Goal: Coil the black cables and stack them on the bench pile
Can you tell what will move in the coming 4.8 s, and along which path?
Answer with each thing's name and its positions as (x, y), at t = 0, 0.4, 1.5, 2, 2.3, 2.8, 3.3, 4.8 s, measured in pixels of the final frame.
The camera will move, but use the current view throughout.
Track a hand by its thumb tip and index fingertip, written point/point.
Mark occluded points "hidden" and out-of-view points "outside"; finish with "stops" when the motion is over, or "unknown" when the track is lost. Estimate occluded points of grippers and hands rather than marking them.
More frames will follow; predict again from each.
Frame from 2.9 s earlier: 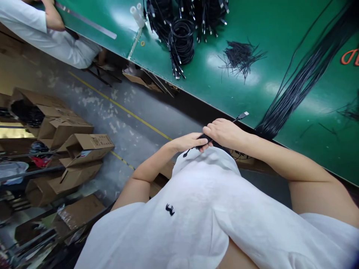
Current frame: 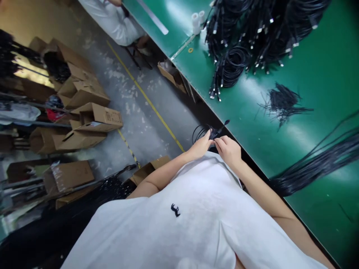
black cable with plugs: (205, 134) (214, 139) (217, 125) (220, 127) (222, 128) (235, 119) (254, 64) (236, 58)
black twist tie: (214, 140) hidden hidden hidden hidden (231, 129) hidden hidden
left hand: (212, 140)/(213, 129) (217, 141)/(221, 136) (222, 125)/(221, 123) (223, 127)/(223, 127) (221, 127)/(223, 128) (231, 129)/(230, 129) (242, 58)/(247, 59) (232, 122)/(236, 119)
right hand: (215, 141)/(214, 142) (220, 142)/(215, 142) (222, 122)/(225, 124) (223, 125)/(226, 126) (223, 125)/(225, 128) (225, 130)/(231, 136) (257, 128)/(252, 137) (241, 171)/(241, 174)

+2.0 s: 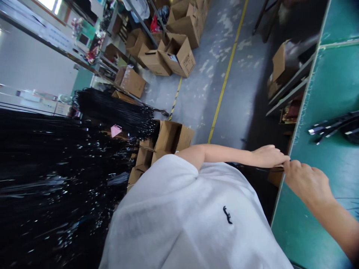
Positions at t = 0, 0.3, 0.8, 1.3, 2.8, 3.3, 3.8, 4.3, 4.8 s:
black cable with plugs: (284, 164) (286, 168) (313, 176) outside outside stops
black cable with plugs: hidden hidden hidden hidden hidden outside (258, 200) (258, 161) (244, 191)
left hand: (285, 167)/(286, 168) (284, 165)/(284, 169) (293, 179)/(292, 176) outside (303, 174)/(311, 176) (241, 198)/(236, 194) (221, 156)/(217, 156) (237, 123)/(237, 129) (236, 188)/(231, 190)
right hand: (289, 167)/(290, 171) (290, 167)/(286, 170) (286, 173)/(284, 183) (326, 208)/(302, 205) (244, 208)/(240, 208) unknown

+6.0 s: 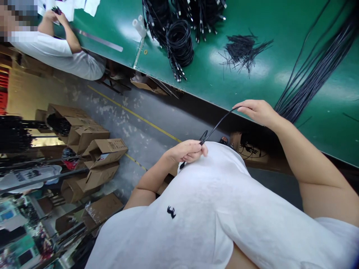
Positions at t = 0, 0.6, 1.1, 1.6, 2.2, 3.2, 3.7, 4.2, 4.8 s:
black cable with plugs: (204, 137) (206, 130) (175, 126) (190, 132) (204, 140) (200, 135) (195, 126) (175, 124) (202, 132)
left hand: (198, 144)/(202, 154) (216, 132)/(218, 135) (158, 114)/(166, 111) (191, 119)/(196, 124) (197, 127)/(199, 136) (191, 123)/(198, 136) (209, 131)/(214, 134) (170, 112)/(177, 104) (195, 120)/(203, 128)
right hand: (240, 108)/(233, 107) (219, 139)/(219, 142) (295, 109)/(290, 110) (236, 149)/(238, 153) (236, 120)/(231, 125) (242, 112)/(240, 116) (214, 143)/(216, 145) (242, 137)/(246, 139) (275, 101)/(274, 106)

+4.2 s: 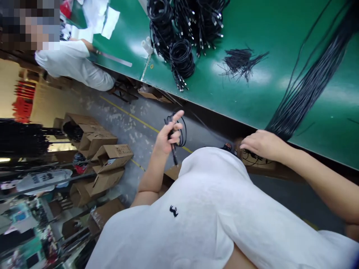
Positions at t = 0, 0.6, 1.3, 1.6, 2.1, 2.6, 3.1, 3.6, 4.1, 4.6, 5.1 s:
black cable with plugs: (177, 132) (203, 138) (210, 142) (185, 135) (207, 143) (201, 149) (197, 151) (193, 129) (197, 118) (208, 110) (195, 121)
black twist tie: hidden hidden hidden hidden hidden hidden hidden hidden (257, 63) (207, 114) (195, 122)
left hand: (172, 121)/(178, 113) (195, 127)/(202, 135) (205, 146)/(209, 155) (159, 123)/(169, 117) (212, 148)/(215, 153) (201, 154)/(199, 154) (194, 148)/(191, 151) (189, 125)/(190, 132) (193, 113)/(194, 122) (204, 102)/(206, 112) (191, 119)/(193, 114)
right hand: (243, 143)/(248, 145) (275, 107)/(275, 112) (232, 122)/(236, 129) (260, 126)/(260, 130) (218, 142)/(222, 143) (204, 147)/(207, 146) (198, 148)/(200, 146) (235, 79)/(233, 86) (261, 61)/(259, 66) (208, 112)/(209, 116) (196, 122)/(199, 126)

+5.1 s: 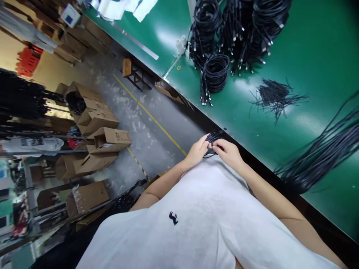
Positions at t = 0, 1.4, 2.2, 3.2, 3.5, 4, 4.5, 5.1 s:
black cable with plugs: (212, 143) (215, 129) (227, 121) (234, 82) (216, 67) stops
left hand: (209, 142)/(211, 135) (217, 132)/(215, 130) (227, 147)/(231, 139) (230, 76)/(233, 77) (207, 61)/(211, 63) (203, 68)/(202, 62) (238, 149)/(241, 151) (249, 191)/(248, 191)
right hand: (214, 146)/(214, 149) (221, 131)/(220, 133) (226, 128)/(226, 130) (252, 123)/(249, 128) (257, 135)/(254, 139) (237, 157)/(235, 159) (252, 166)/(250, 167) (297, 180)/(282, 191)

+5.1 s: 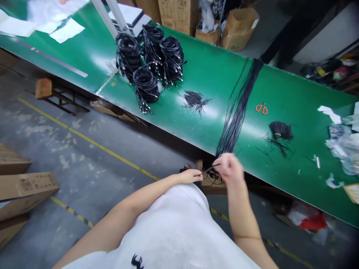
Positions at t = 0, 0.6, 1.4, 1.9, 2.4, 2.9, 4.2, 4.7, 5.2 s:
black cable with plugs: (209, 170) (194, 143) (150, 196) (139, 175) (170, 167) (152, 171) (174, 159) (156, 151) (182, 162)
left hand: (201, 181)/(201, 181) (149, 190)/(149, 189) (136, 196)/(138, 187) (109, 173)/(120, 169) (167, 170)/(178, 170) (134, 164)/(140, 165) (166, 146)/(173, 149) (154, 138)/(161, 139) (185, 158)/(188, 166)

